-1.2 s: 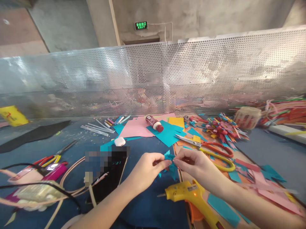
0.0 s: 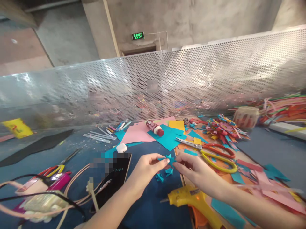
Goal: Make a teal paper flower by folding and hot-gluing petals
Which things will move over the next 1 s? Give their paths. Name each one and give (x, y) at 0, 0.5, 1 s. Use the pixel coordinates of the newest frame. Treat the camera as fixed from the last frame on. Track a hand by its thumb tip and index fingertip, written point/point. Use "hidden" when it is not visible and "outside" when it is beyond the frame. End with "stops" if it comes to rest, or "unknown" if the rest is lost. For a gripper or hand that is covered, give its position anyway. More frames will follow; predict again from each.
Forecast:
teal paper flower: (170, 160) (172, 161) (161, 156)
left hand: (170, 159)/(171, 162) (171, 160)/(173, 157) (163, 155)/(160, 154)
right hand: (174, 162)/(179, 172) (176, 163)/(181, 171) (174, 173)/(170, 167)

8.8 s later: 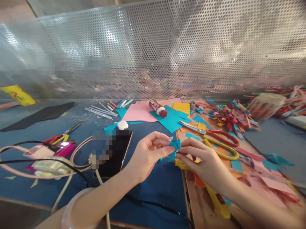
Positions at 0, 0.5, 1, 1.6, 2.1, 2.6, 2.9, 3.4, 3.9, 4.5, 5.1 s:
teal paper flower: (173, 145) (174, 144) (175, 145) (173, 143) (174, 145) (174, 145) (174, 145) (174, 145) (174, 145) (174, 145) (176, 151)
folded teal paper petal: (177, 146) (180, 146) (184, 147) (179, 148) (179, 149) (179, 149) (178, 149) (178, 149) (179, 149) (179, 148) (182, 149)
right hand: (178, 154)/(176, 156) (185, 148)/(185, 150) (191, 149)/(198, 142) (186, 149)/(189, 131) (185, 149)/(189, 134) (185, 151)/(188, 137) (185, 151)/(189, 138) (185, 152)/(189, 139) (185, 152)/(188, 141) (184, 152)/(188, 140) (184, 153)/(181, 152)

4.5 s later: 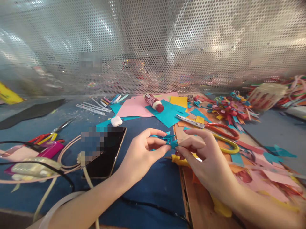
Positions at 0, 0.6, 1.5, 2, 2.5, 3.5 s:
teal paper flower: (170, 140) (172, 146) (182, 183) (180, 178) (183, 173) (172, 149)
folded teal paper petal: (174, 144) (177, 147) (187, 184) (186, 182) (188, 175) (177, 151)
left hand: (171, 146)/(166, 137) (168, 149)/(165, 138) (176, 189)/(195, 178) (181, 179)/(193, 172) (175, 171)/(186, 172) (174, 153)/(174, 149)
right hand: (181, 148)/(185, 134) (181, 149)/(178, 148) unknown

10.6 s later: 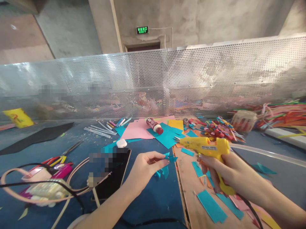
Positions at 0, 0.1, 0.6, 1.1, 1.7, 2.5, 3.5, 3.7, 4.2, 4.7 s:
teal paper flower: (170, 157) (165, 154) (155, 146) (157, 148) (159, 151) (161, 157) (162, 152) (165, 153) (167, 153) (167, 155)
yellow hot glue gun: (210, 148) (209, 151) (198, 181) stops
folded teal paper petal: hidden hidden (165, 156) (165, 155) (165, 151) (168, 156) (175, 153) (170, 153) (170, 154) (170, 156)
left hand: (168, 160)/(167, 160) (163, 154)/(162, 153) (156, 147)/(155, 147) (158, 148)/(156, 147) (160, 150)/(159, 150) (162, 153)/(162, 153) (164, 153)/(163, 153) (165, 155)/(164, 156) (167, 157)/(167, 158) (168, 158)/(167, 159)
right hand: (199, 157)/(206, 174) (199, 159)/(205, 181) (200, 171)/(219, 193) (171, 163)/(168, 158) (171, 153)/(170, 154) (167, 162)/(165, 157) (178, 152)/(178, 158) (177, 153)/(176, 160) (175, 156)/(178, 164) (174, 158)/(176, 165)

